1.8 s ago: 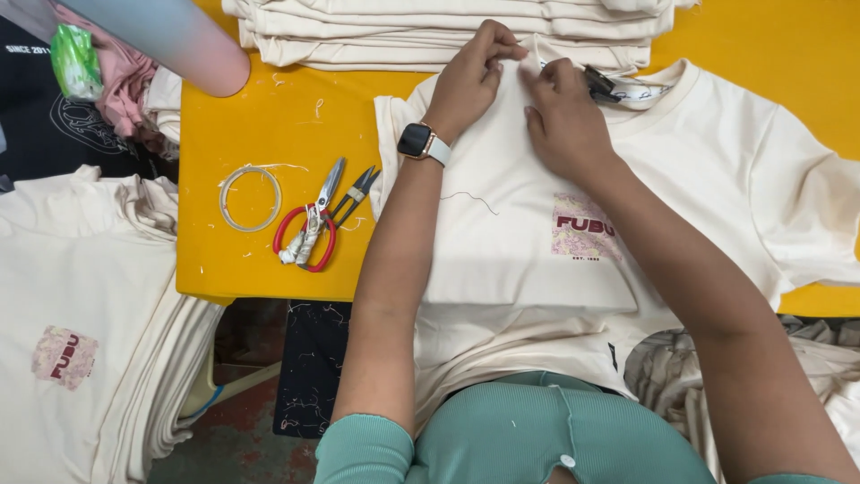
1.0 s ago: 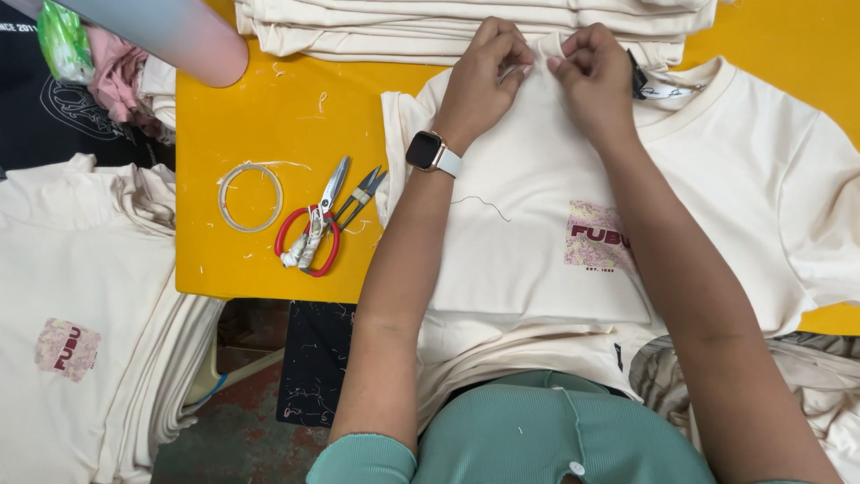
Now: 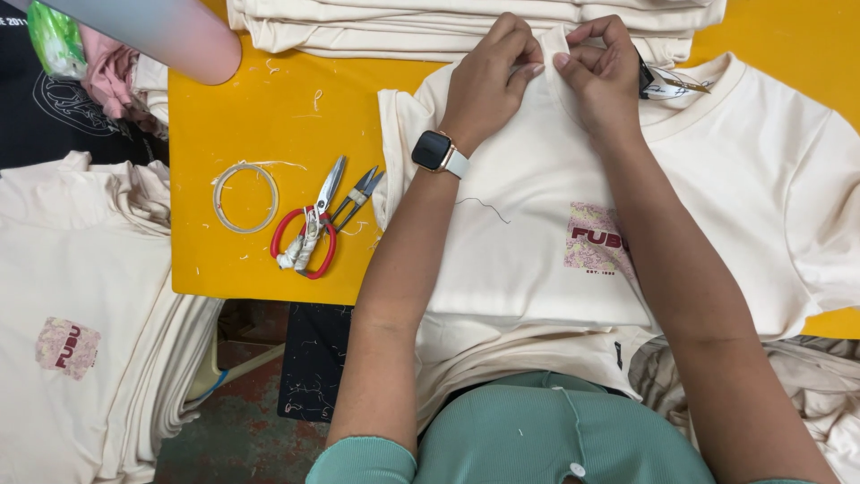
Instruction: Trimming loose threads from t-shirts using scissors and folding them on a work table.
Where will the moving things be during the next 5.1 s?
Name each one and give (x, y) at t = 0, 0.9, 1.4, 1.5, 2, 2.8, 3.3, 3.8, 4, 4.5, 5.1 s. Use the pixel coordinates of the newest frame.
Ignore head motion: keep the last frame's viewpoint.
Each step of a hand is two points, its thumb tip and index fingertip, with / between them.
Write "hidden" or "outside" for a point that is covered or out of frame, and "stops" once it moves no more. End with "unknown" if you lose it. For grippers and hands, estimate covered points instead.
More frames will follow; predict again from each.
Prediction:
left hand: (537, 65)/(533, 62) (545, 49)/(533, 58) (553, 42)/(537, 53) (553, 43)/(541, 52) (550, 66)/(536, 62) (549, 55)/(533, 65) (551, 38)/(536, 41) (561, 97)/(565, 78) (543, 127)/(568, 93) (547, 142)/(549, 101) (551, 146)/(543, 106)
right hand: (556, 55)/(576, 39) (542, 73)/(575, 47) (558, 79)/(567, 64) (563, 66)/(576, 77) (560, 58)/(569, 69) (565, 55)/(575, 75) (546, 80)/(557, 80) (594, 74)/(593, 29) (586, 86)/(572, 70) (598, 97)/(596, 92) (582, 124)/(576, 114)

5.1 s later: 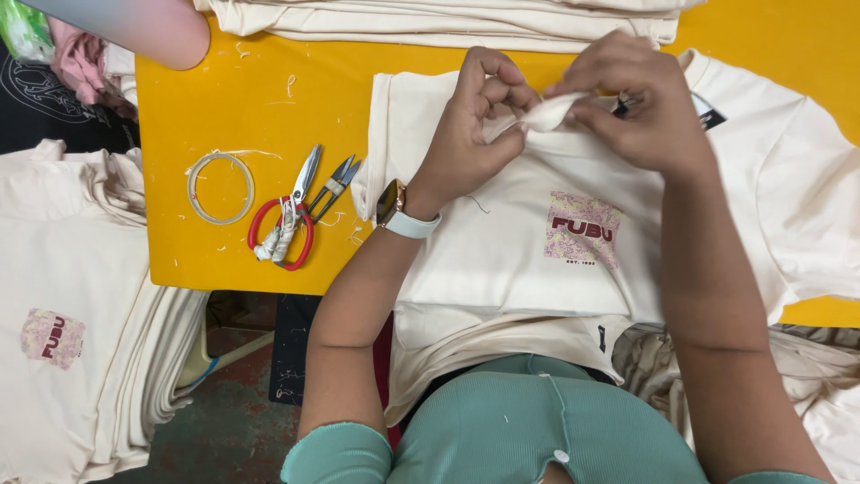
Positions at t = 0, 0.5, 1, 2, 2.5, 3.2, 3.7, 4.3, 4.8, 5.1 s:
left hand: (524, 129)/(513, 86) (485, 55)/(490, 30) (467, 50)/(464, 26) (522, 68)/(506, 79) (517, 63)/(504, 78) (523, 85)/(505, 89) (514, 57)/(495, 74) (512, 49)/(507, 56) (505, 9)/(502, 9) (506, 18)/(497, 10)
right hand: (558, 105)/(550, 94) (622, 72)/(584, 24) (565, 96)/(586, 24) (533, 107)/(561, 13) (548, 91)/(559, 43) (544, 69)/(568, 47) (508, 103)/(533, 56) (521, 99)/(551, 30) outside (698, 53)/(720, 40)

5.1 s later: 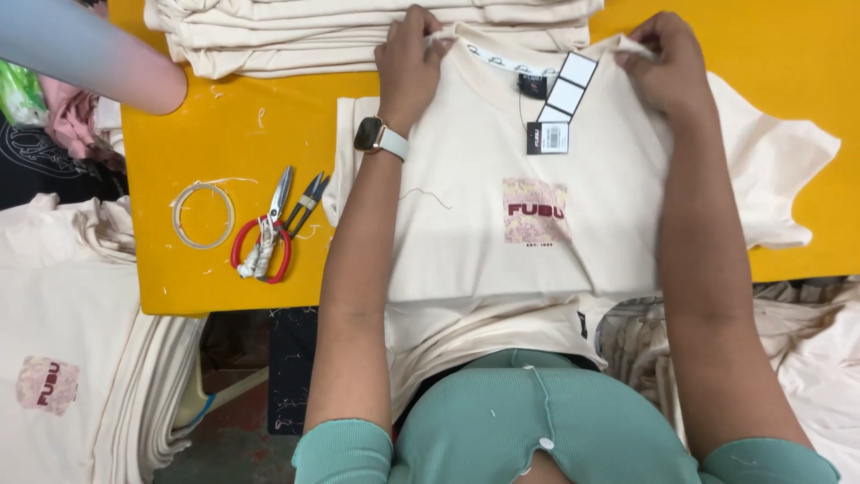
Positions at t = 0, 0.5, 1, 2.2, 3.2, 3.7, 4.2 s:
cream FUBU t-shirt: (524, 229) (532, 258) (529, 275) (513, 277) (524, 257) (525, 248) (567, 87)
left hand: (447, 40)/(437, 34) (417, 258)/(438, 235) (453, 264)/(449, 234) (365, 249)/(353, 237) (400, 146)/(402, 135) (318, 90)/(331, 67) outside
right hand: (620, 54)/(635, 40) (654, 249)/(644, 230) (623, 254)/(663, 241) (577, 182)/(568, 204) unknown

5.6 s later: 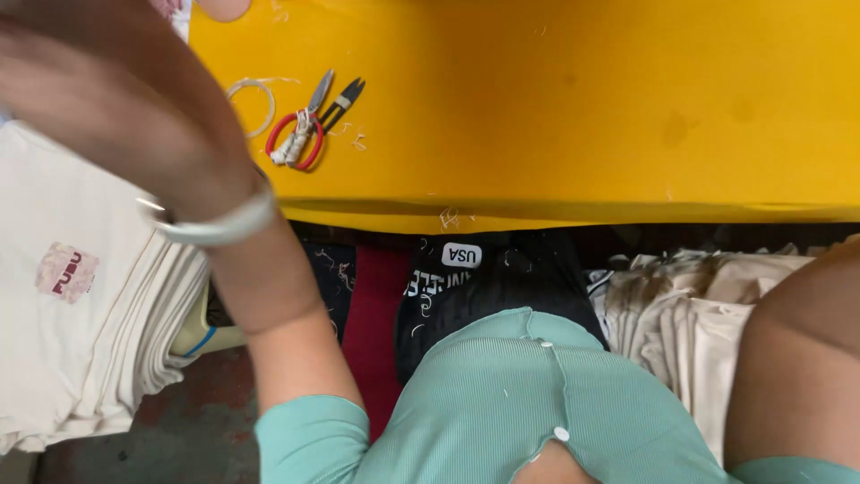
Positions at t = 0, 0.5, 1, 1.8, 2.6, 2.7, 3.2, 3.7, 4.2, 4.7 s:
cream FUBU t-shirt: hidden hidden (552, 69) (556, 60) (549, 59) (551, 62) (547, 57) (517, 82) (540, 56) (522, 61)
red-handled scissors: (302, 125) (302, 125) (302, 125) (302, 125) (302, 125) (302, 125) (302, 125) (292, 122) (244, 62) outside

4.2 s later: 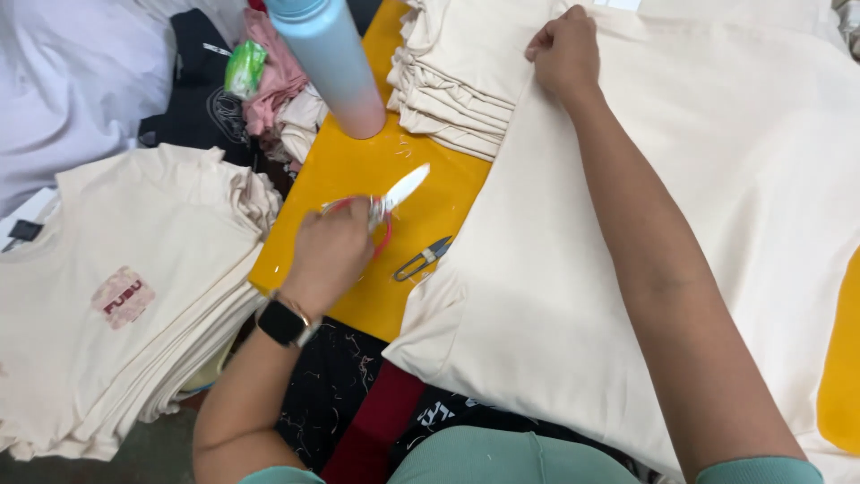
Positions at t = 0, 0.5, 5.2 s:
cream FUBU t-shirt: (638, 235) (622, 243) hidden
red-handled scissors: (380, 208) (501, 63) hidden
left hand: (381, 222)/(367, 212) (492, 73)/(483, 62) unknown
right hand: (534, 52)/(533, 54) (541, 33)/(554, 32) unknown

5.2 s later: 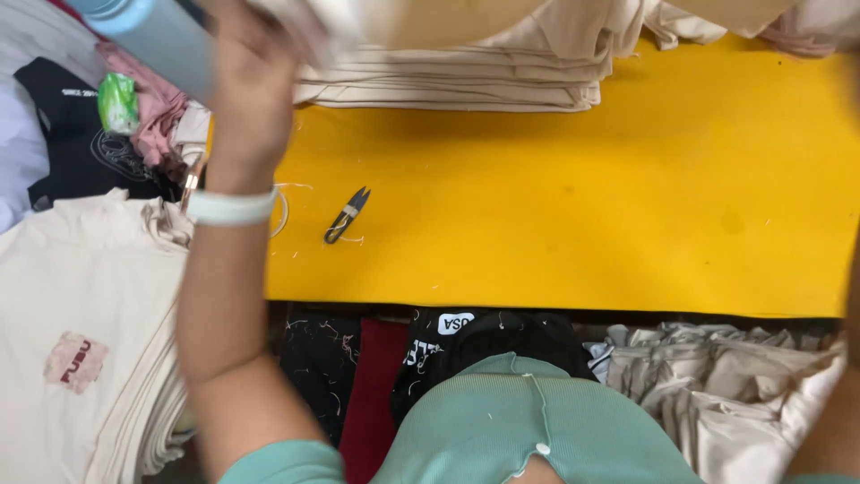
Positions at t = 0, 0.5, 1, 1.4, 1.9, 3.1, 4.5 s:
cream FUBU t-shirt: hidden (483, 144) (454, 61) outside outside stops

